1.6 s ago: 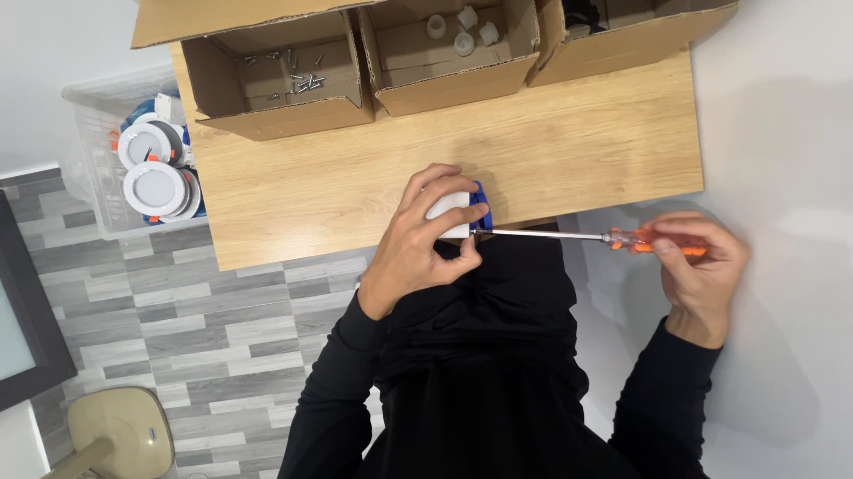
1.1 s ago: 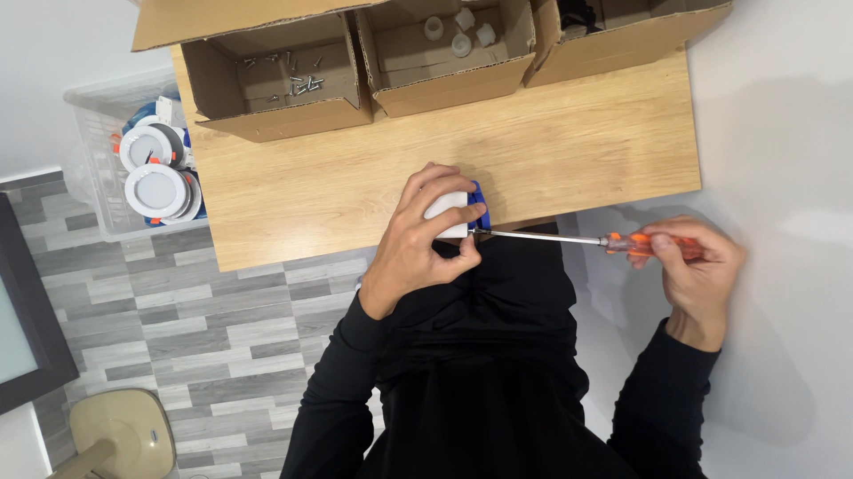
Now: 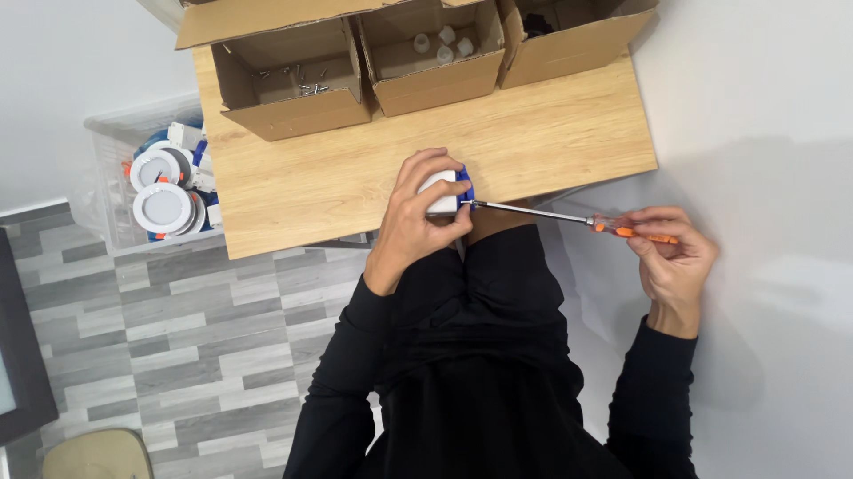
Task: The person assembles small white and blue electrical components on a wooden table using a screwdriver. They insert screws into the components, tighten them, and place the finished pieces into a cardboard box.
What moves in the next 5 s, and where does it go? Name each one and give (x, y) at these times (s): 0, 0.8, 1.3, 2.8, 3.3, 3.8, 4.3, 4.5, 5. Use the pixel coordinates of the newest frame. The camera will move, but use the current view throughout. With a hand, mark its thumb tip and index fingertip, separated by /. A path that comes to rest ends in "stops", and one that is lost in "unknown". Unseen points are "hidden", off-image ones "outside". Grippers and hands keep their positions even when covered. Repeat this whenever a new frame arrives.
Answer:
blue socket with hinged lid: (465, 189) (462, 194) (462, 194) (443, 130) (492, 16) outside outside outside outside
white square socket housing: (439, 194) (443, 175) stops
orange translucent screwdriver handle: (634, 230) (623, 214) (580, 154) (518, 115) (533, 113) (541, 108) (546, 113) (543, 92) (533, 17)
metal screwdriver shaft: (530, 212) (522, 176) (487, 138) (469, 116) (490, 111) (439, 108) (440, 106) (457, 93) outside
small silver screw: (467, 202) (317, 75) hidden hidden hidden hidden hidden hidden hidden
left hand: (470, 202)/(468, 191) (321, 81)/(308, 86) (452, 178)/(441, 145) (475, 177)/(458, 97) outside outside outside outside outside
right hand: (632, 235)/(639, 231) (618, 214)/(626, 213) (570, 154)/(582, 142) (513, 126)/(520, 108) (517, 132)/(532, 98) (469, 125)/(474, 107) (486, 118)/(467, 102) (501, 105)/(482, 85) outside

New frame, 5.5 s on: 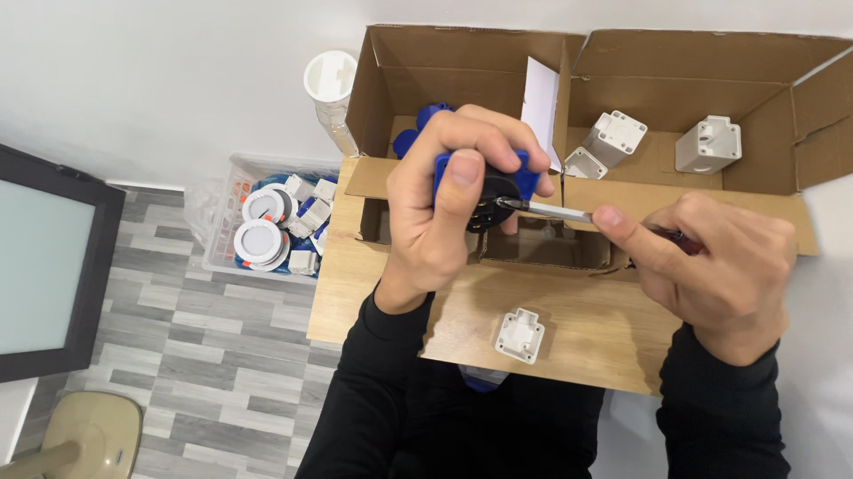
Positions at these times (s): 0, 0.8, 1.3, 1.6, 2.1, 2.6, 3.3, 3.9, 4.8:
blue socket with hinged lid: (489, 189) (505, 177) (502, 186) (488, 177) (494, 190) (495, 169) (472, 161) (479, 177) (459, 164)
orange translucent screwdriver handle: (673, 239) (673, 223) (669, 231) (667, 236) (664, 245) (735, 238) (682, 244) (646, 248) hidden
metal screwdriver shaft: (560, 213) (564, 195) (559, 212) (570, 201) (557, 220) (560, 199) (547, 190) (532, 219) (519, 205)
left hand: (465, 156)/(509, 165) (503, 123)/(525, 159) (507, 147)/(526, 176) (473, 135)/(507, 154) (479, 144)/(512, 170) (479, 107)/(512, 151) (451, 118)/(492, 134) (450, 132)/(492, 152) (434, 131)/(473, 143)
right hand: (672, 198)/(601, 214) (680, 182)/(599, 200) (641, 223)/(593, 211) (673, 201)/(610, 204) (695, 212)/(585, 223) (648, 203)/(570, 206) (634, 196)/(586, 197) (625, 209)/(566, 222) (590, 212)/(556, 206)

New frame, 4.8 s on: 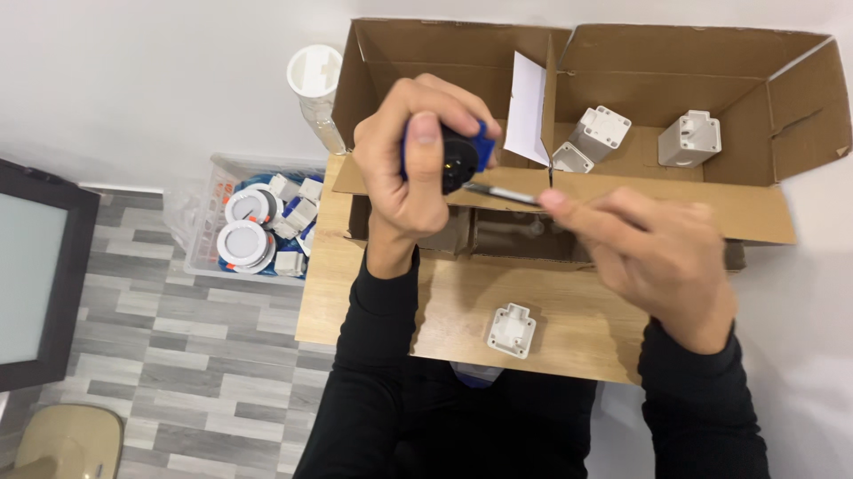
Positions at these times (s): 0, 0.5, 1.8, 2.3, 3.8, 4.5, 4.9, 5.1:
blue socket with hinged lid: (454, 152) (432, 138) (538, 152) (585, 158) (579, 183) (581, 180) (588, 178) (579, 186)
orange translucent screwdriver handle: hidden hidden (755, 220) (695, 226) hidden (658, 191) (728, 193) (726, 196)
metal screwdriver shaft: (513, 196) (801, 143) (681, 197) (605, 231) (762, 207) (796, 117) (591, 273) (581, 298)
left hand: (428, 117)/(468, 130) (392, 156)/(437, 102) (578, 198)/(559, 95) (570, 196)/(623, 91) (565, 135)/(620, 158) (584, 139)/(609, 168) (562, 136)/(608, 129) (563, 157)/(610, 130)
right hand: (585, 201)/(550, 195) (782, 191)/(799, 159) (684, 183)/(707, 156) (589, 218)/(641, 143) (702, 204)/(647, 154) (714, 136)/(676, 166) (607, 229)/(624, 178) (590, 229)/(612, 191)

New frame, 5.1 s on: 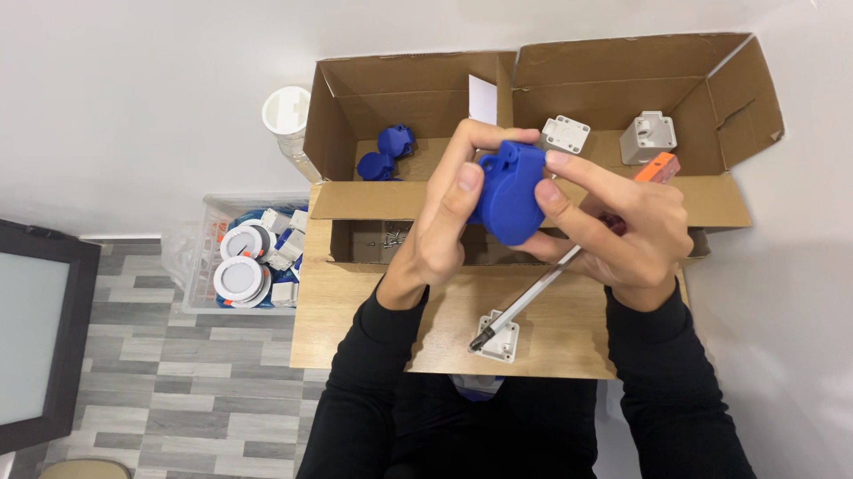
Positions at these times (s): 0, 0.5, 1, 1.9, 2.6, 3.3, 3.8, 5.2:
blue socket with hinged lid: (508, 193) (497, 165) (512, 175) (526, 169) (523, 172) (539, 184) (528, 173) (403, 142)
white square socket housing: (497, 338) (497, 338) (497, 338) (497, 338) (497, 338) (497, 338) (497, 338) (474, 350)
orange translucent screwdriver handle: (637, 190) (621, 195) (609, 209) (617, 202) (618, 212) (624, 207) (620, 202) (544, 295)
metal screwdriver shaft: (528, 295) (556, 289) (576, 256) (605, 238) (655, 268) (682, 246) (651, 243) (452, 346)
left hand: (474, 169)/(528, 142) (502, 185)/(515, 117) (537, 203)/(523, 125) (510, 191)/(526, 137) (523, 208)/(514, 135) (540, 239)/(537, 133) (523, 202)/(526, 140) (415, 145)/(420, 125)
right hand: (529, 231)/(542, 195) (529, 222)/(548, 166) (546, 185)/(559, 132) (555, 182)/(571, 129) (560, 210)/(574, 151) (580, 184)/(580, 154) (577, 187)/(577, 129) (476, 371)/(486, 335)

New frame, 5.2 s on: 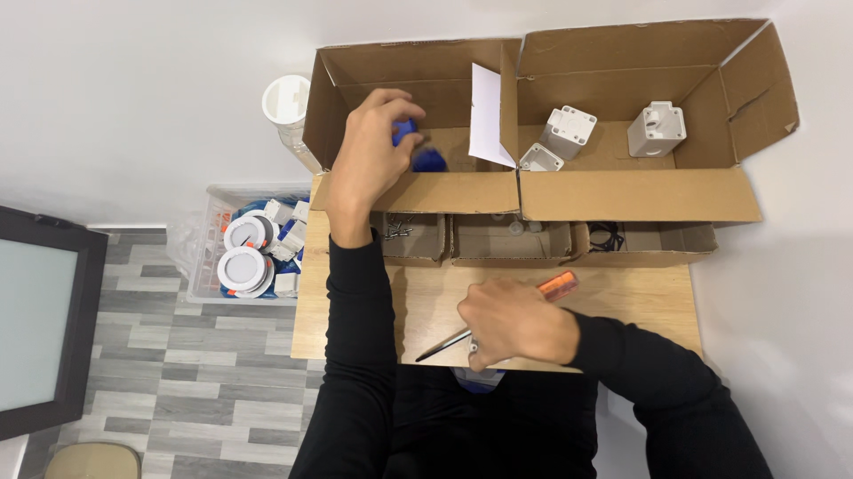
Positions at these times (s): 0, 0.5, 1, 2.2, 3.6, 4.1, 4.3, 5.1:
blue socket with hinged lid: (405, 133) (428, 137) (458, 141) (458, 141) (458, 141) hidden hidden hidden
white square socket housing: (476, 345) (527, 203) (533, 183) (540, 199) (488, 244) (486, 321) (484, 322) (479, 317)
orange translucent screwdriver handle: (548, 290) (611, 234) (661, 191) (653, 195) (678, 190) (571, 307) (548, 332) (493, 392)
metal screwdriver shaft: (453, 341) (525, 276) (542, 302) (559, 308) (591, 322) (625, 324) (654, 345) (571, 386)
left hand: (418, 136)/(422, 115) (491, 166)/(501, 127) (541, 238)/(550, 125) (512, 224)/(549, 132) (516, 266)/(487, 187) (527, 339)/(477, 296) (526, 342)/(474, 296) (516, 403)/(515, 359)
right hand: (477, 366)/(488, 330) (537, 266)/(534, 188) (517, 227)/(559, 173) (517, 250)/(575, 159) (547, 255)/(574, 222) (559, 294)/(551, 308) (581, 322)/(551, 323) (516, 398)/(494, 387)

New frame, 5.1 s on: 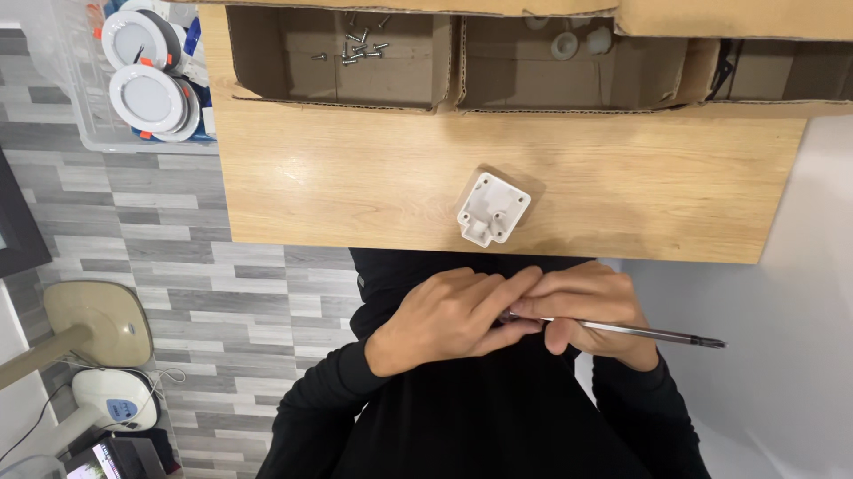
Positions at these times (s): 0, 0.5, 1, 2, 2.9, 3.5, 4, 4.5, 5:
white square socket housing: (493, 209) (493, 209) (497, 224) stops
orange translucent screwdriver handle: (507, 317) (424, 238) (459, 238) stops
metal screwdriver shaft: (626, 330) (649, 282) (552, 287) (525, 284) (517, 291) (509, 295) (508, 297) stops
left hand: (534, 324)/(539, 269) (499, 253)/(462, 179) (521, 245)/(485, 181) (503, 225)/(478, 189) (499, 217)/(481, 188) (497, 218)/(482, 191) stops
right hand: (546, 345)/(508, 309) (579, 255)/(577, 241) (508, 234)/(509, 228) (493, 233)/(490, 229) (487, 232)/(486, 233) (484, 235)/(485, 238) (486, 237)/(484, 237) (489, 241)/(487, 243) (489, 242)/(487, 245)

